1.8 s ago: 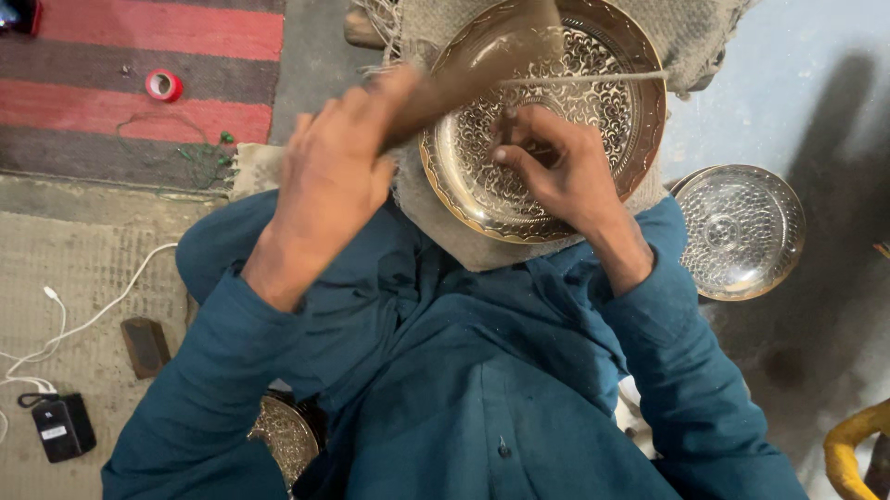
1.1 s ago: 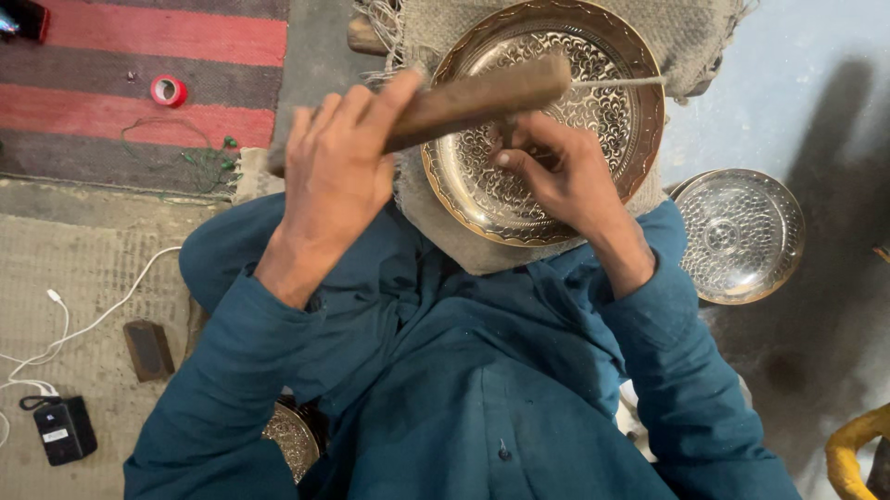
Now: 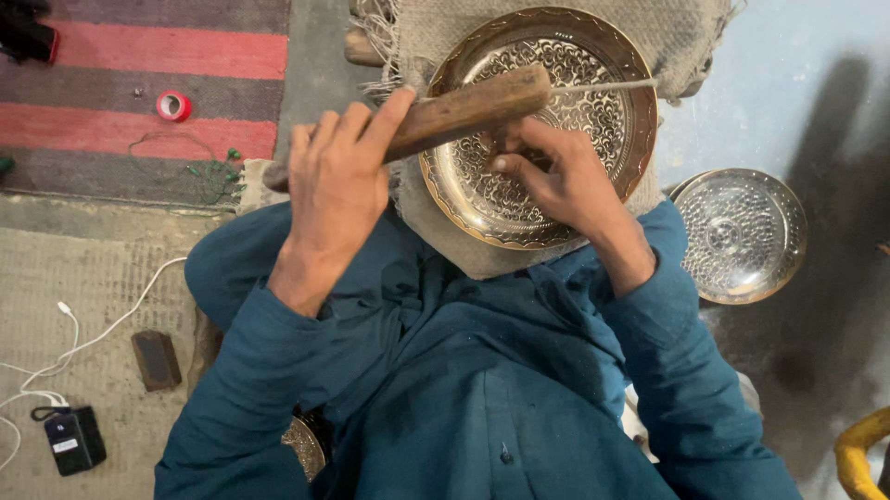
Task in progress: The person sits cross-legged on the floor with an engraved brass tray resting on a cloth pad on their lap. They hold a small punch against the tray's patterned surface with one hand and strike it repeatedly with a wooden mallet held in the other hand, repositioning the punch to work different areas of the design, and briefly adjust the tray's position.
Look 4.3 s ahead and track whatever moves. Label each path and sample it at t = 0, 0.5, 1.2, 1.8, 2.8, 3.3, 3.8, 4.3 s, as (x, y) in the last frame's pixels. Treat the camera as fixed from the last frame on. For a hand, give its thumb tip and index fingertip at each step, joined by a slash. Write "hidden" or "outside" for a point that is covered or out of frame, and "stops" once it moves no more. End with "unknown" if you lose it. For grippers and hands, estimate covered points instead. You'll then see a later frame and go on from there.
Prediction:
wooden mallet stick: (414, 129) (410, 126) (422, 98) (400, 117) (392, 114) (417, 99) (414, 104) (381, 126)
small metal punch: (501, 143) (502, 140) (513, 133) stops
left hand: (376, 157)/(406, 87) (373, 158)/(398, 89) (393, 182)/(385, 102) (360, 145)/(404, 77) (357, 142)/(389, 67) (372, 155)/(383, 70) (370, 159)/(395, 78) (346, 151)/(384, 92)
right hand: (495, 165)/(505, 151) (494, 163)/(502, 151) (507, 155)/(522, 151) (506, 155)/(514, 128) (504, 156)/(519, 140) (505, 157)/(519, 139) (505, 158)/(520, 148) (504, 155)/(514, 134)

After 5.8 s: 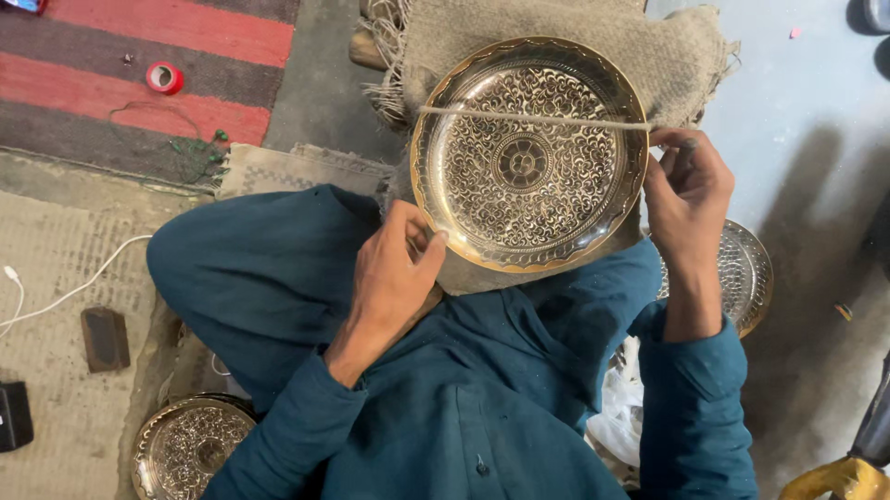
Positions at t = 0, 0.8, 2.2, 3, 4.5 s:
wooden mallet stick: (417, 312) (417, 312) (392, 320) (279, 273) (381, 208)
small metal punch: hidden hidden hidden (543, 143) (497, 175)
left hand: (444, 236)/(422, 226) (322, 168)/(322, 167) (398, 343)/(389, 315) (320, 325)/(302, 289) (377, 264)/(359, 211)
right hand: (645, 156)/(652, 142) (726, 199)/(709, 235) (611, 264)/(624, 239) (534, 157)/(543, 128) (485, 198)/(490, 180)

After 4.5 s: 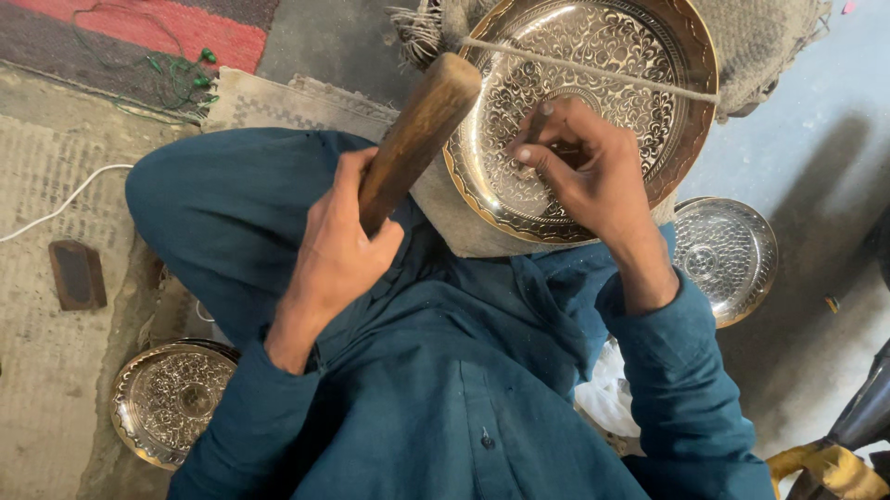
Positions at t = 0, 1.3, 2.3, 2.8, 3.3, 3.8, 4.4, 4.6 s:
wooden mallet stick: (410, 150) (403, 126) (435, 78) (413, 120) (385, 124) (386, 151) (425, 107) (413, 96)
small metal punch: (535, 125) (533, 132) (529, 128) (531, 133) (545, 127) (509, 134) stops
left hand: (390, 213)/(376, 152) (377, 143)/(420, 62) (389, 147)/(412, 57) (384, 149)/(418, 56) (369, 192)/(352, 123) (380, 222)/(361, 158) (372, 172)/(389, 88) (370, 166)/(388, 81)
right hand: (518, 151)/(527, 130) (518, 154)/(535, 145) (520, 155)/(522, 125) (522, 156)/(523, 123) (534, 151)/(548, 147) (505, 161)/(502, 129) (502, 163)/(499, 136) (500, 165)/(498, 139)

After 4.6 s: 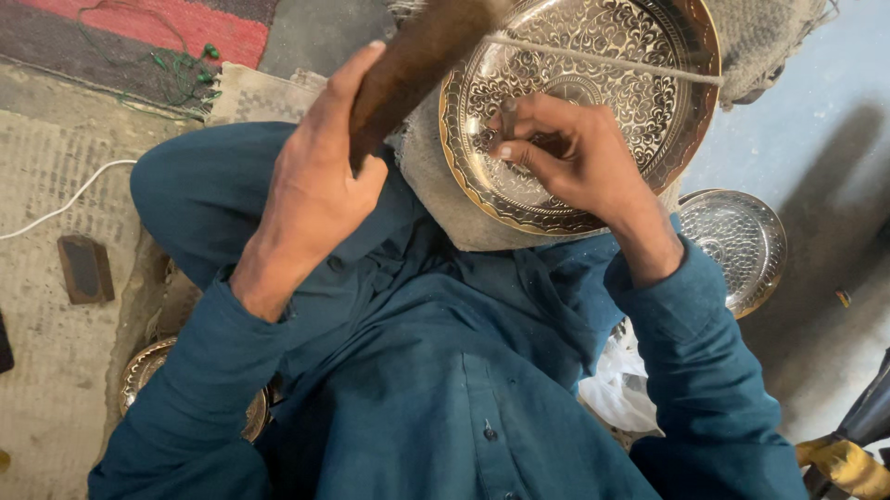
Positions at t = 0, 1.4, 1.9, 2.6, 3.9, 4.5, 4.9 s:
wooden mallet stick: (406, 76) (415, 90) (408, 106) (412, 106) (397, 46) (426, 92) (418, 56)
left hand: (369, 154)/(384, 66) (376, 163)/(374, 69) (373, 141)/(405, 47) (378, 142)/(405, 51) (394, 131)/(393, 38) (389, 126)/(414, 44) (398, 122)/(391, 25)

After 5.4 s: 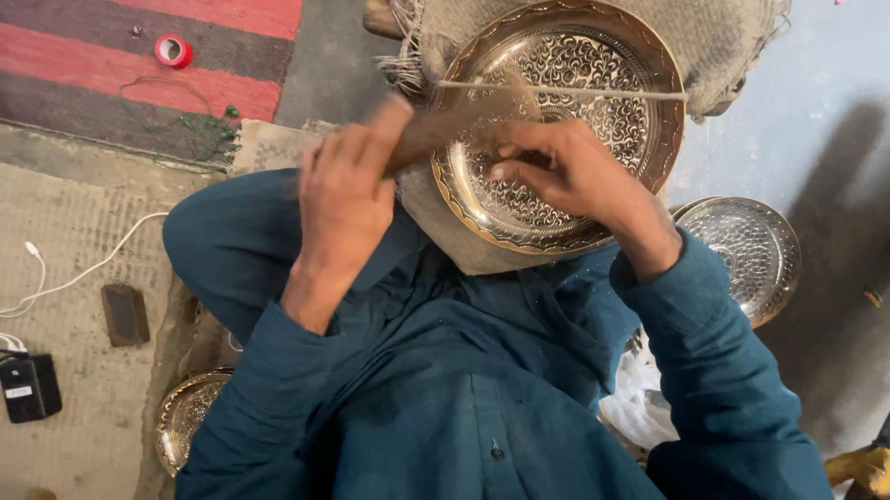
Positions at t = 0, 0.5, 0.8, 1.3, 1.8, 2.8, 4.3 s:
wooden mallet stick: (414, 139) (406, 138) (405, 133) (416, 126) (438, 85) (437, 112) (443, 111)
left hand: (385, 169)/(381, 98) (377, 175)/(389, 98) (373, 183)/(380, 106) (381, 189)/(375, 112) (394, 154)/(416, 69) (399, 157)/(410, 75) (403, 167)/(416, 86)
right hand: (493, 175)/(495, 152) (495, 171)/(484, 148) (499, 160)/(485, 133) (503, 164)/(508, 141) (503, 163)/(506, 145) (504, 167)/(507, 151) (500, 168)/(500, 144)

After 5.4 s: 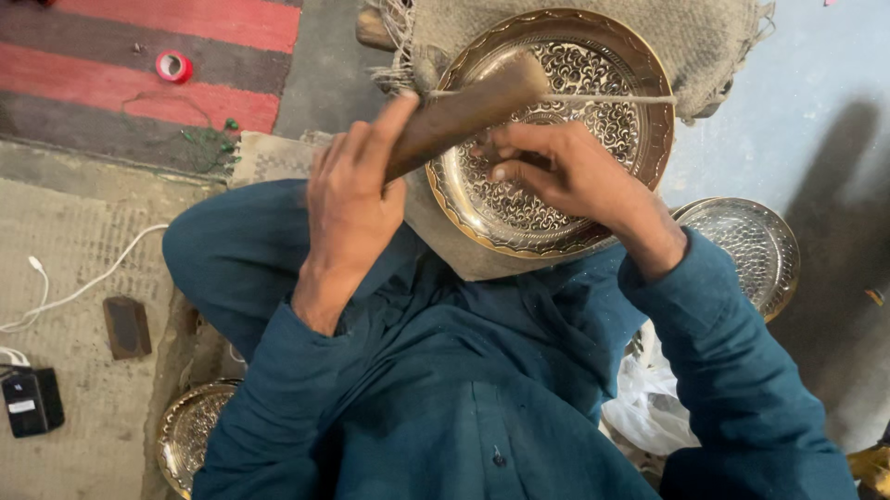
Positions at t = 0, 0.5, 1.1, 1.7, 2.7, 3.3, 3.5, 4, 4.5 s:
wooden mallet stick: (434, 128) (422, 110) (399, 119) (376, 130) (419, 124) (417, 148) (419, 135) (411, 145) (405, 124)
left hand: (393, 171)/(406, 95) (393, 169)/(382, 86) (390, 181)/(369, 104) (393, 204)/(365, 145) (390, 190)/(386, 105) (382, 187)/(393, 112) (389, 176)/(376, 103) (382, 182)/(390, 112) (384, 188)/(387, 112)

